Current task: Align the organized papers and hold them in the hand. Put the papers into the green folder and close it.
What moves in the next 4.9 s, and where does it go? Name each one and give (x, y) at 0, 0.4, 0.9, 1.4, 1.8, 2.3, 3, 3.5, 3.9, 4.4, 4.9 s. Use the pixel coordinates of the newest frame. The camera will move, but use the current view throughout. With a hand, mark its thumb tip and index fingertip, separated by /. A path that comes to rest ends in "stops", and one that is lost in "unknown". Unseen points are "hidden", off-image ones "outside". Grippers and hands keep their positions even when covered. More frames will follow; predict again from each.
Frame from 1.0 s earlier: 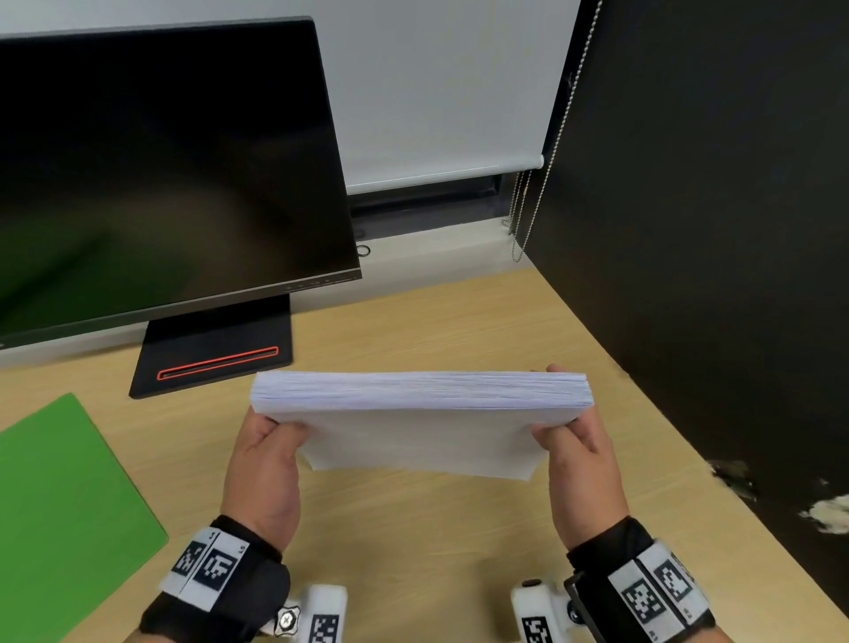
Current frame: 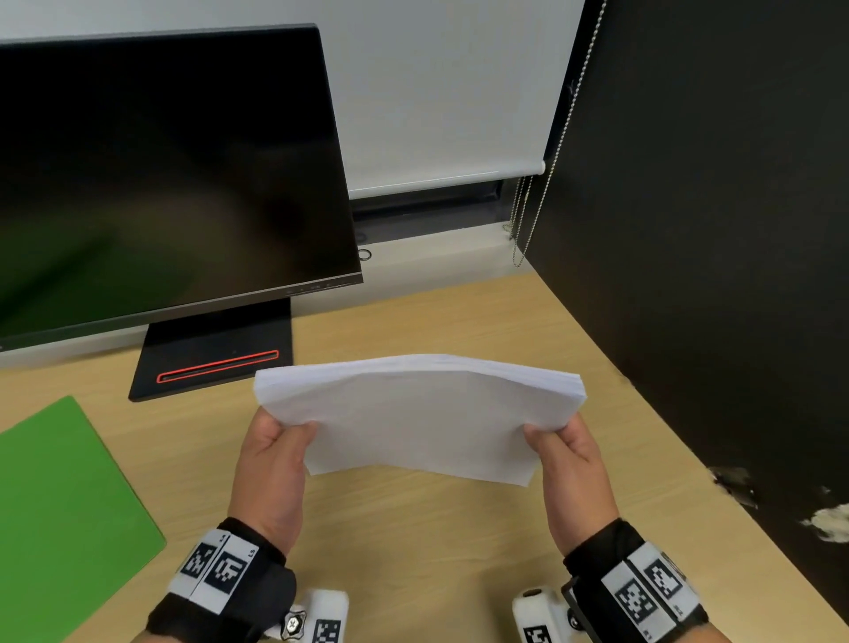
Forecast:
stack of white papers: (419, 416) (417, 420) (453, 420) (445, 397) (426, 375) (447, 358) (451, 413) (444, 402) (443, 411) (417, 437) (141, 512)
left hand: (314, 423)/(321, 387) (283, 398)/(292, 346) (418, 399)/(440, 391) (391, 365)/(411, 363) (333, 327)/(349, 339) (325, 352)/(339, 332) (348, 356)/(369, 300) (338, 396)/(361, 356) (353, 427)/(369, 391) (308, 458)/(327, 442) outside
right hand: (528, 427)/(517, 392) (545, 403)/(537, 362) (547, 408)/(528, 375) (624, 339)/(613, 342) (573, 358)/(569, 370) (569, 371)/(544, 335) (558, 392)/(564, 335) (544, 411)/(534, 374) (527, 432)/(520, 400) (475, 491)/(465, 449) (199, 566)/(187, 525)

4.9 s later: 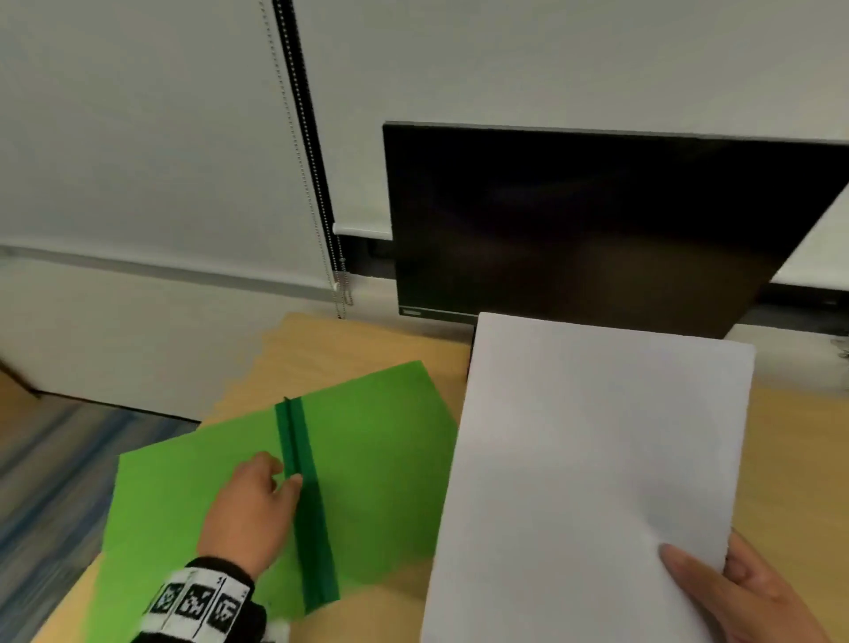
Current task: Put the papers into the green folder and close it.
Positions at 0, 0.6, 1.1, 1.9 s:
stack of white papers: (590, 488) (412, 460) (379, 511) (398, 550)
green folder: (302, 497) (277, 519) (205, 541) (183, 540)
left hand: (300, 478)/(285, 476) (141, 539)/(123, 536) (86, 514)/(86, 490) (45, 437)/(117, 432)
right hand: (657, 560)/(645, 519) (462, 491)/(451, 454) (423, 513)/(422, 476) (450, 555)/(442, 524)

